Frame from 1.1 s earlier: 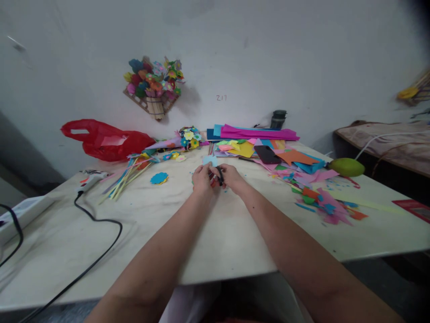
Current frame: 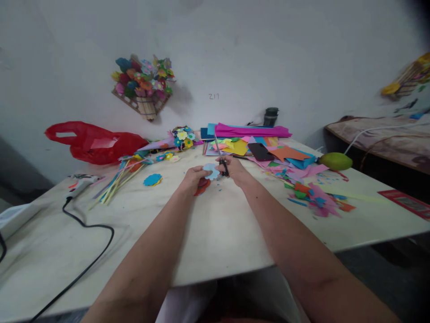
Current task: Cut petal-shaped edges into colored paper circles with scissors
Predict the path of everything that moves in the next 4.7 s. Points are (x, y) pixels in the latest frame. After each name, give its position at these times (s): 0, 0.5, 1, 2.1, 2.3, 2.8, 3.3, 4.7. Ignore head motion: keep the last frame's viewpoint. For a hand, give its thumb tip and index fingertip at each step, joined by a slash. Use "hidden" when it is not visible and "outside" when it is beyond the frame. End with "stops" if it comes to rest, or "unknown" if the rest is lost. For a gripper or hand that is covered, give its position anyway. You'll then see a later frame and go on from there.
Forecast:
light blue paper flower cutout: (211, 171) (210, 169) (202, 166) stops
black-handled scissors: (222, 159) (220, 160) (219, 162) (214, 169) stops
left hand: (212, 172)/(207, 172) (212, 169)/(205, 170) (206, 165)/(201, 167) (203, 165)/(199, 163) stops
right hand: (211, 163)/(217, 161) (210, 164)/(216, 161) (212, 167)/(216, 167) (210, 173)/(216, 179) stops

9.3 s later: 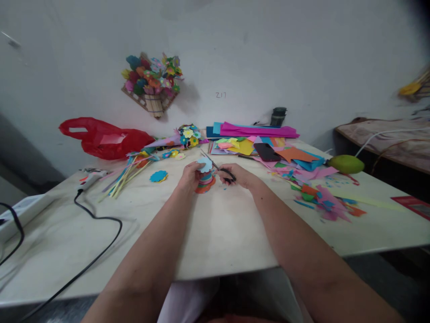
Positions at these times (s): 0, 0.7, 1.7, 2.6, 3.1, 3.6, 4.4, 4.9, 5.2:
light blue paper flower cutout: (205, 165) hidden (205, 168) (211, 166) (211, 165) (210, 166) (213, 170) (218, 177) (214, 172)
black-handled scissors: (218, 169) (219, 171) (219, 171) (220, 167) (219, 167) (218, 167) (225, 161) stops
right hand: (214, 173)/(219, 177) (216, 175)/(220, 179) (216, 175)/(220, 179) (215, 170)/(219, 174) (213, 170)/(218, 174) (212, 172)/(218, 175) (217, 164)/(221, 166) (216, 170)/(219, 164) (218, 170)/(220, 163)

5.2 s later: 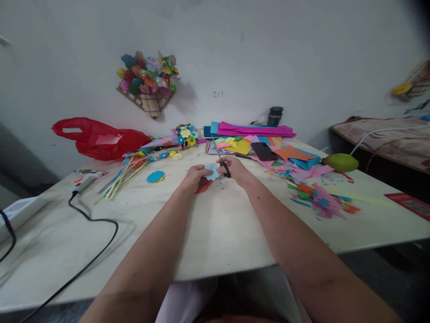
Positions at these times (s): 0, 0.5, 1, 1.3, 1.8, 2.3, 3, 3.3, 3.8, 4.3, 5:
light blue paper flower cutout: (212, 171) (209, 168) (203, 162) stops
black-handled scissors: (221, 161) (220, 162) (217, 165) (215, 167) stops
left hand: (212, 173)/(210, 172) (213, 170)/(207, 170) (206, 164)/(201, 162) (205, 164)/(201, 162) (206, 165)/(201, 162) (205, 165)/(202, 163) (204, 166)/(202, 162) stops
right hand: (215, 170)/(217, 163) (215, 172)/(217, 164) (212, 169)/(215, 172) (211, 171)/(215, 176) (212, 172)/(217, 178) stops

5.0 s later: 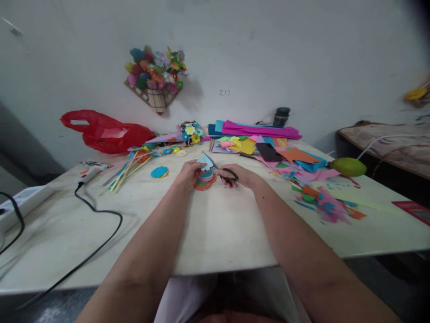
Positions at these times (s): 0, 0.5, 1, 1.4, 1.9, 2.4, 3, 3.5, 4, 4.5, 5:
right hand: (215, 172)/(222, 179) (214, 173)/(222, 180) (214, 173)/(221, 180) (214, 173)/(221, 180) (214, 173)/(221, 179) (215, 173)/(221, 178) (214, 174)/(221, 178) (214, 172)/(219, 176) (214, 167)/(217, 172) (213, 164)/(217, 170) (210, 163)/(216, 170)

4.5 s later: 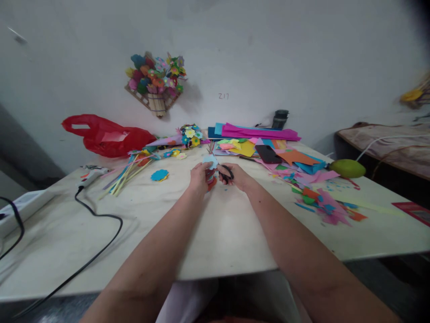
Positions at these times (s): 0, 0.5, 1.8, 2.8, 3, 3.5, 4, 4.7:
light blue paper flower cutout: (210, 161) (211, 162) (210, 162) (209, 163) (208, 162) (209, 164) (217, 173) (216, 170)
black-handled scissors: (219, 166) (219, 167) (218, 167) (218, 167) (218, 167) (224, 163) (228, 158) (227, 159)
left hand: (213, 164)/(207, 164) (213, 164)/(208, 166) (213, 166)/(208, 167) (211, 162)/(205, 166) (211, 163)/(204, 166) (212, 166)/(206, 167) (220, 174)/(215, 175) (217, 172)/(212, 173)
right hand: (213, 167)/(218, 173) (210, 166)/(216, 173) (212, 167)/(217, 173) (208, 170)/(215, 173) (208, 171)/(215, 173) (214, 165)/(220, 168) (218, 163)/(224, 161) (219, 168)/(223, 163)

